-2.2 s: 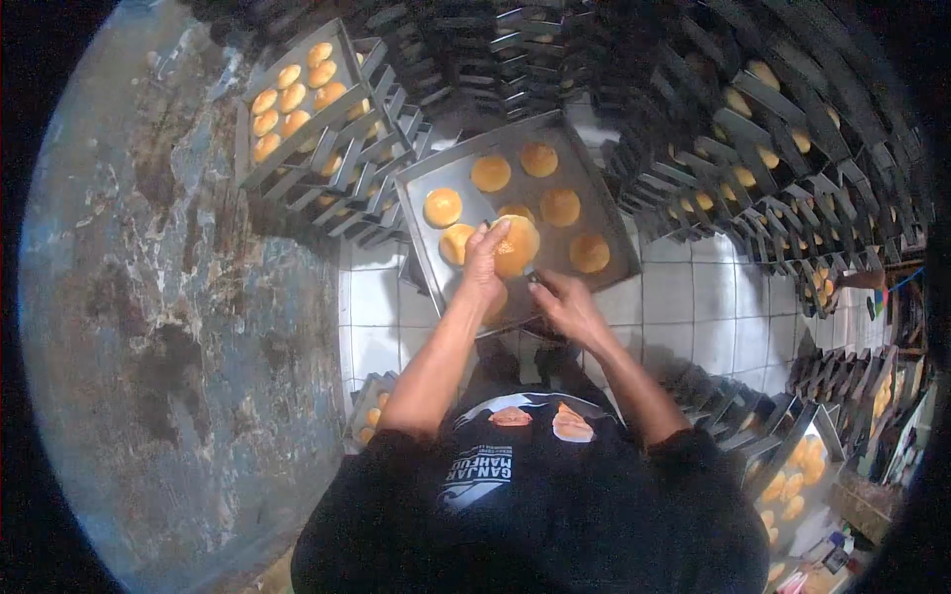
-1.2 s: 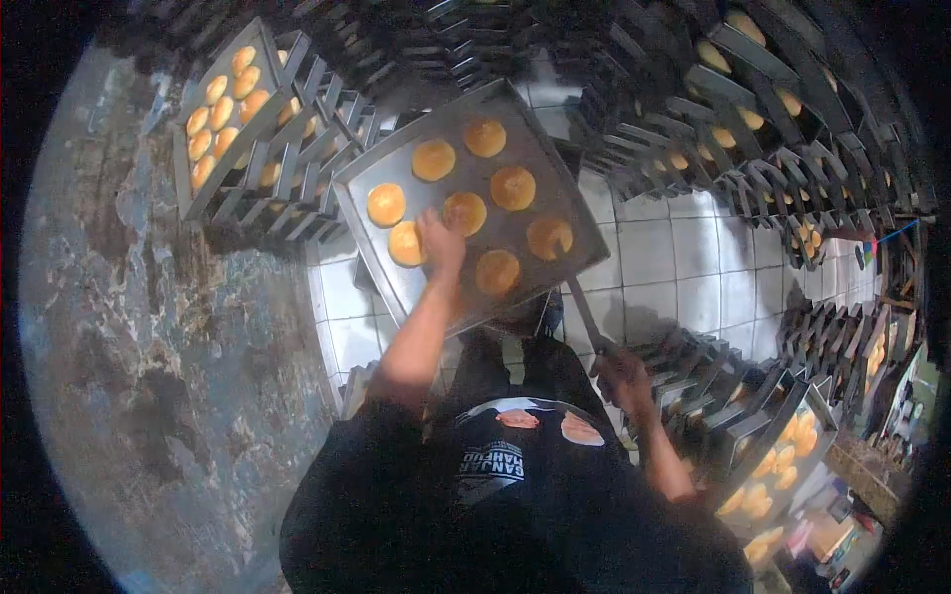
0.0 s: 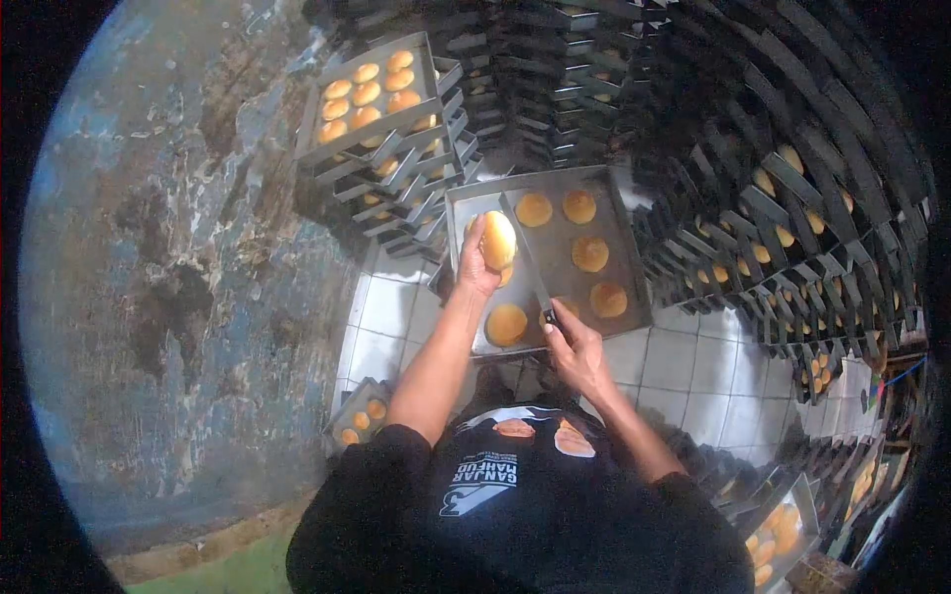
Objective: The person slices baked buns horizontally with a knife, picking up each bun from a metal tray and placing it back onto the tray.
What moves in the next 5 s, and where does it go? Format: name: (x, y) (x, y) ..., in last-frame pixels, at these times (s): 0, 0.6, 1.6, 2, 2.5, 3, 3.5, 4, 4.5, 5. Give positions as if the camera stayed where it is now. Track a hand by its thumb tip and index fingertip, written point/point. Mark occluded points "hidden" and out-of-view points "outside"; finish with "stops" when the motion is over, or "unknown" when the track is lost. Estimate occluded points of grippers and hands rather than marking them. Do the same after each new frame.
long knife with black handle: (529, 261) (545, 254) (548, 297) (547, 296) (552, 302) (572, 327) (605, 338) (577, 234) (516, 249) (529, 260)
round golden bun: (496, 239) (530, 260) (522, 262) (526, 259) (534, 262) stops
round golden bun: (535, 209) (535, 209) (535, 209) (535, 209) (535, 209) (535, 209) (538, 207) (527, 212) (478, 226) (490, 231)
left hand: (477, 215)/(491, 217) (523, 237)/(526, 232) (521, 234)/(525, 227) (524, 232)/(526, 227) (531, 231)/(533, 229) (539, 233)/(537, 241) (543, 202)/(526, 204) (503, 196)/(519, 198) (448, 204)/(465, 200) (467, 206)/(483, 206)
right hand: (550, 326)/(555, 300) (561, 304)/(565, 280) (565, 343)/(567, 318) (559, 336)/(561, 316) (565, 337)/(566, 322) (593, 385)/(593, 372) (613, 398)/(616, 382) (594, 299)/(589, 295) (544, 319)/(549, 290) (554, 326)/(558, 298)

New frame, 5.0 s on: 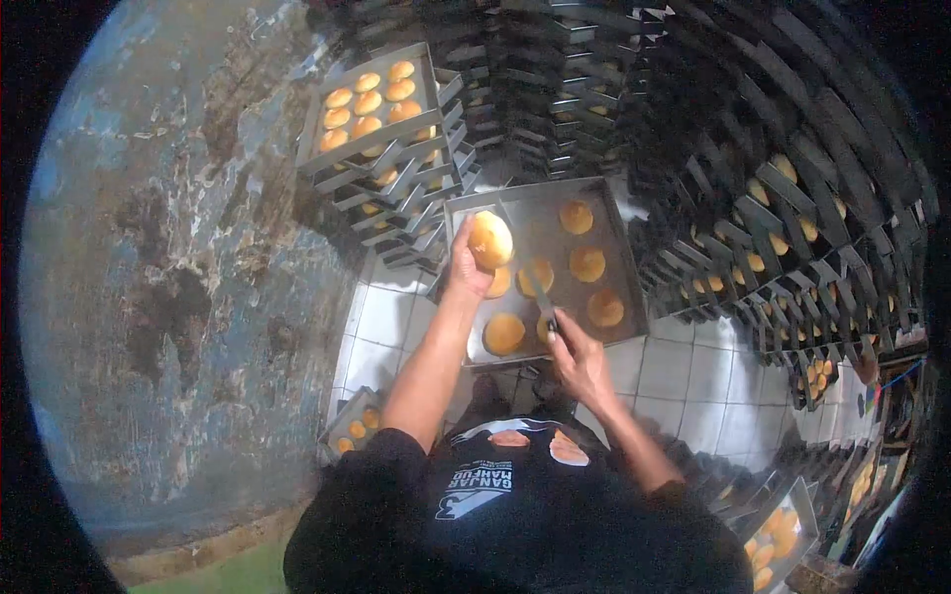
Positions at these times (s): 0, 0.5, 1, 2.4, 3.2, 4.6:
long knife with black handle: (529, 269) (542, 277) (551, 252) (547, 277) (659, 339) (503, 243)
round golden bun: (490, 241) (509, 254) (539, 268) (537, 256) (535, 228) (535, 228)
round golden bun: (605, 307) (605, 307) (605, 307) (605, 307) (609, 312) (488, 258)
left hand: (469, 216)/(484, 217) (494, 228)/(505, 229) (528, 242)/(532, 242) (522, 216)/(533, 229) (623, 300)/(602, 287) (469, 226)/(485, 230)
right hand: (553, 334)/(557, 307) (564, 338)/(569, 312) (567, 311)/(572, 288) (553, 298)/(554, 286) (649, 386)/(645, 386) (530, 299)/(535, 275)

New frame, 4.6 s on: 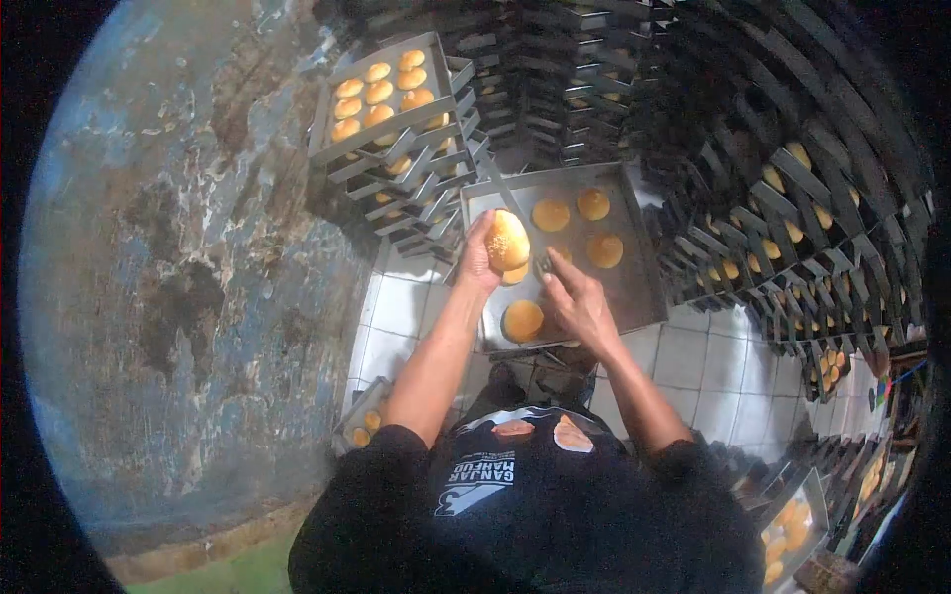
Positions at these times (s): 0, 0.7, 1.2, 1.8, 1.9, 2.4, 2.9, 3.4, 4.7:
long knife with black handle: (523, 226) (552, 257) (568, 259) (573, 273) (573, 282) (587, 280) (615, 262) (662, 357) (560, 256)
round golden bun: (507, 242) (530, 261) (535, 253) (550, 256) (548, 256) (577, 261) (614, 273) (634, 303) (634, 303)
round golden bun: (603, 249) (603, 249) (603, 249) (603, 249) (603, 249) (603, 249) (603, 249) (603, 249) (519, 225)
left hand: (487, 210)/(503, 215) (524, 232)/(528, 232) (522, 226)/(534, 227) (541, 228)/(543, 228) (538, 221)/(541, 221) (570, 232)/(575, 233) (603, 245)/(615, 249) (609, 241)/(594, 244) (495, 196)/(515, 203)
right hand: (552, 282)/(555, 258) (581, 317)/(580, 290) (588, 305)/(586, 288) (586, 307)/(585, 287) (592, 329)/(590, 310) (596, 321)/(599, 306) (625, 320)/(629, 305) (659, 410)/(663, 395) (578, 323)/(584, 296)

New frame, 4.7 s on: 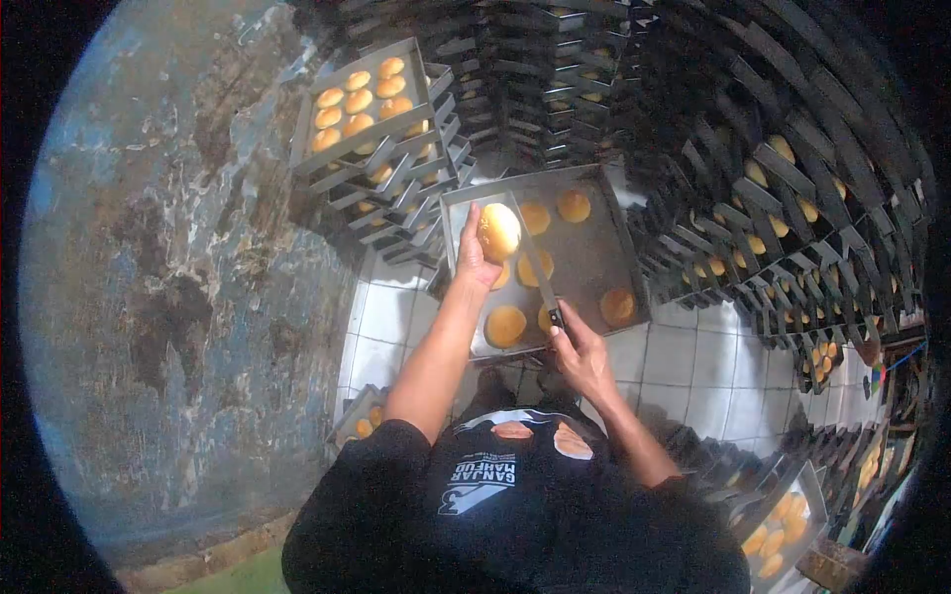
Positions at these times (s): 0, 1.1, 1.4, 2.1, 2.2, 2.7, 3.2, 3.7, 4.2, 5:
long knife with black handle: (536, 263) (568, 248) (571, 256) (580, 279) (578, 262) (573, 262) (591, 287) (605, 307) (638, 336) (527, 237)
round golden bun: (498, 232) (541, 252) (541, 254) (545, 256) (559, 267) (564, 264) (572, 258) (583, 262) stops
round golden bun: (574, 206) (574, 206) (574, 206) (574, 206) (574, 206) (574, 206) (574, 206) (574, 206) (578, 209) (488, 212)
left hand: (471, 204)/(491, 210) (528, 221)/(540, 227) (531, 219)/(540, 225) (552, 227)/(550, 224) (571, 240)/(567, 239) (578, 236)/(571, 225) (580, 225)/(577, 224) (580, 231)/(586, 238) (586, 203)/(569, 199) (463, 186)/(481, 194)
right hand: (557, 329)/(563, 302) (585, 311)/(590, 284) (589, 320)/(595, 295) (608, 334)/(606, 307) (602, 317)/(598, 295) (597, 312)/(597, 290) (607, 329)/(607, 312) (624, 374)/(627, 357) (647, 383)/(647, 369) (555, 305)/(559, 276)

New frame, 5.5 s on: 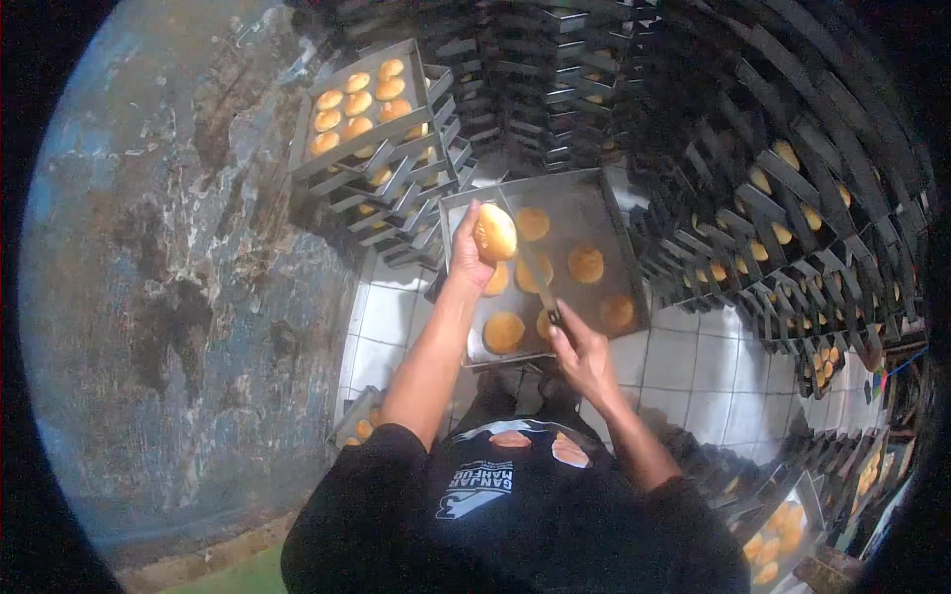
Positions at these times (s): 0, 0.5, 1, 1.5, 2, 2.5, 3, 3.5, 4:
long knife with black handle: (530, 260) (554, 278) (566, 280) (563, 268) (578, 279) (589, 293) (612, 304) (537, 307) (382, 414)
square metal baking tray: (544, 267) (544, 267) (544, 267) (544, 267) (544, 267) (544, 267) (536, 273) (511, 296) (389, 422)
round golden bun: (495, 233) (519, 252) (535, 266) (523, 240) (539, 256) (554, 258) (560, 216) stops
left hand: (474, 203)/(489, 211) (518, 220)/(522, 226) (534, 219)/(544, 231) (517, 203)/(525, 207) (553, 205)/(552, 204) (571, 204)/(571, 207) (455, 287)/(424, 293) (447, 368)/(451, 382) (382, 492)/(391, 498)
right hand: (557, 329)/(562, 300) (574, 336)/(577, 310) (578, 324)/(582, 299) (575, 313)/(578, 291) (591, 318)/(589, 307) (605, 348)/(603, 336) (632, 361)/(629, 347) (568, 366)/(564, 357) (401, 435)/(407, 424)

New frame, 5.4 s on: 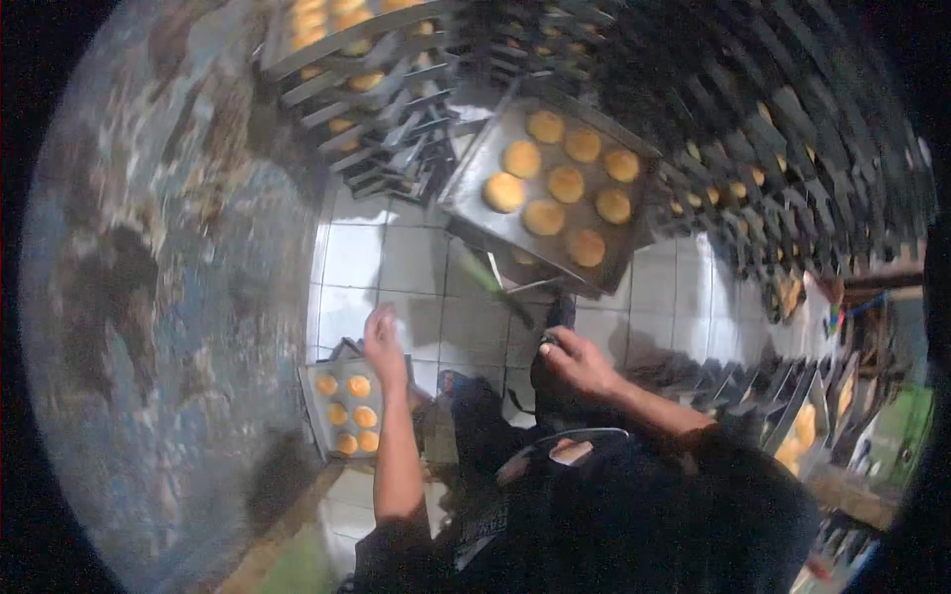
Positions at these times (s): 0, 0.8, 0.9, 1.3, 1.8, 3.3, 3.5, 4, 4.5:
long knife with black handle: (502, 294) (689, 231) (690, 198) (642, 129) (665, 149) (697, 210) (690, 163) (677, 194) (648, 235)
round golden bun: (585, 247) (593, 251) (608, 225) (577, 125) (614, 121) (653, 162) (666, 187) (653, 172) (628, 186)
left hand: (387, 318)/(384, 311) (607, 252)/(579, 219) (626, 221)/(597, 206) (556, 92)/(571, 104) (603, 88)/(606, 96) (664, 135)/(656, 130) (681, 162)/(669, 155) (666, 145)/(656, 138) (632, 157)/(629, 155)
right hand: (547, 349)/(549, 338) (699, 292)/(691, 289) (702, 264)/(693, 256) (662, 206)/(659, 187) (682, 229)/(677, 210) (716, 262)/(704, 238) (710, 228)/(700, 207) (692, 246)/(684, 227) (665, 281)/(656, 267)

